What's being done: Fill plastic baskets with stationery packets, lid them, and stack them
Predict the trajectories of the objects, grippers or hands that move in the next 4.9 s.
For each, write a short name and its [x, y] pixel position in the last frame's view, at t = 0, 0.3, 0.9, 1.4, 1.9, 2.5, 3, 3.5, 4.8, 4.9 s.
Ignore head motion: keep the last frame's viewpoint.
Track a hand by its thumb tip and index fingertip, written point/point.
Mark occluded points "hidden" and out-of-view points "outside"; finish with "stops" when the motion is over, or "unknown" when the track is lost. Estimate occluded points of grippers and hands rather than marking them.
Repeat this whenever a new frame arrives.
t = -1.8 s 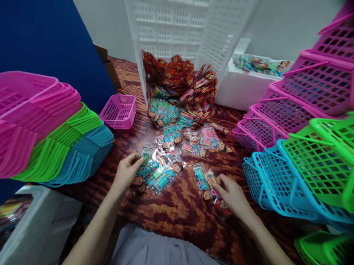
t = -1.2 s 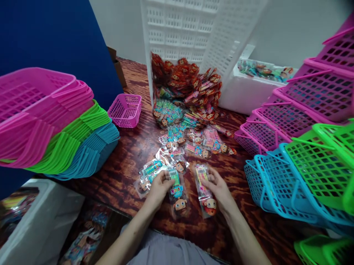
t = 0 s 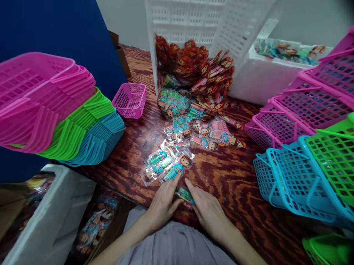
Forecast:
bundle of stationery packets: [185, 196] [185, 203] [186, 197] [189, 196] [194, 202] [197, 190] hidden hidden [195, 203] [194, 204]
left hand: [180, 198]/[180, 176] [178, 204]/[178, 206] [175, 198]/[178, 200] [174, 200]/[186, 191] [180, 200]/[187, 202] [178, 188]/[193, 180] unknown
right hand: [198, 203]/[186, 181] [184, 192]/[182, 194] [190, 176]/[186, 176] [196, 169]/[196, 164] [206, 171]/[192, 159] [225, 135]/[221, 127] [211, 131]/[221, 125] [222, 133]/[220, 124] [208, 178]/[203, 178] [207, 180]/[202, 181]

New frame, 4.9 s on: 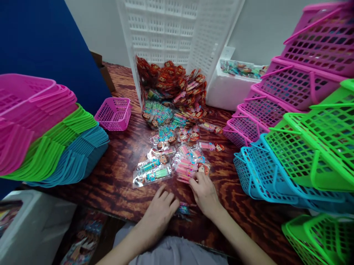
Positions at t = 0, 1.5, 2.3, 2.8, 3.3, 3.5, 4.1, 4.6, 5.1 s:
left hand: [172, 208]/[177, 207] [174, 212]/[182, 206] [175, 209]/[181, 202] [180, 209]/[180, 205] [172, 210]/[188, 195] [175, 210]/[186, 199] [175, 210]/[185, 199] [175, 210]/[185, 199] [176, 213]/[186, 202]
right hand: [193, 184]/[189, 185] [187, 200]/[181, 189] [193, 176]/[189, 175] [191, 197]/[182, 181] [191, 170]/[189, 158] [195, 176]/[189, 165] [189, 176]/[188, 174] [192, 188]/[183, 170] [193, 199]/[186, 184]

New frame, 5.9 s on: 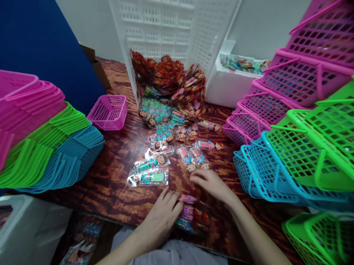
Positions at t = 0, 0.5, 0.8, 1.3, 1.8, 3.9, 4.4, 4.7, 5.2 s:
bundle of stationery packets: [189, 215] [189, 212] [189, 211] [189, 209] [189, 209] hidden hidden hidden [190, 207]
right hand: [191, 180]/[190, 181] [193, 163]/[193, 160] [197, 165]/[199, 155] [195, 198]/[191, 198] [197, 194]/[193, 199] [203, 129]/[204, 127] [204, 125]/[207, 124] [205, 130]/[207, 128] [201, 185]/[193, 177]

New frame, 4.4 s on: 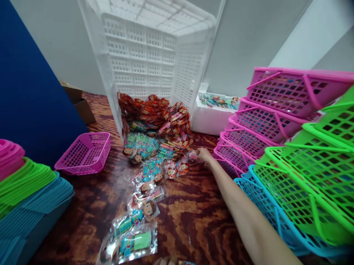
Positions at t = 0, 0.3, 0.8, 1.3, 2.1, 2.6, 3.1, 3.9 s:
right hand: [194, 157]/[197, 155] [195, 163]/[198, 160] [200, 247]/[189, 234] [212, 264]/[193, 250] [190, 252]/[185, 252] [169, 167]/[171, 168] [175, 178]/[178, 169] [195, 229]/[190, 226]

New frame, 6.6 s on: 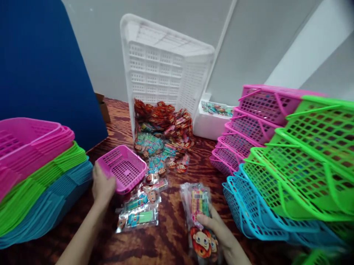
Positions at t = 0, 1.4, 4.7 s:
bundle of stationery packets: [199, 221] [198, 213] hidden
pink plastic basket: hidden [200, 212] [192, 180]
pink plastic basket: [25, 138] [25, 138] outside
right hand: [200, 216]/[196, 199] [192, 205]/[189, 202] [149, 201]/[140, 201]

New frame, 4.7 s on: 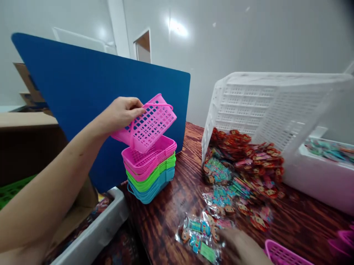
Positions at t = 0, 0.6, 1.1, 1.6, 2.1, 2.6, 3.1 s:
pink plastic basket: [146, 124] [155, 114] [121, 113] [135, 163] [143, 191] [136, 187] [136, 184]
pink plastic basket: [149, 154] [149, 154] [148, 152] [155, 146] [172, 137] [174, 130] [172, 124]
stack of nested pink, green and blue baskets: [150, 173] [150, 173] [151, 173] [158, 165] [172, 155] stops
left hand: [147, 112]/[146, 115] [149, 107]/[149, 111] [106, 107]/[107, 106] unknown
right hand: [221, 236]/[209, 228] [172, 151]/[166, 150] [163, 155]/[163, 159] [169, 149]/[169, 152] [176, 143]/[175, 145] [176, 130]/[177, 133] [175, 122]/[175, 126]

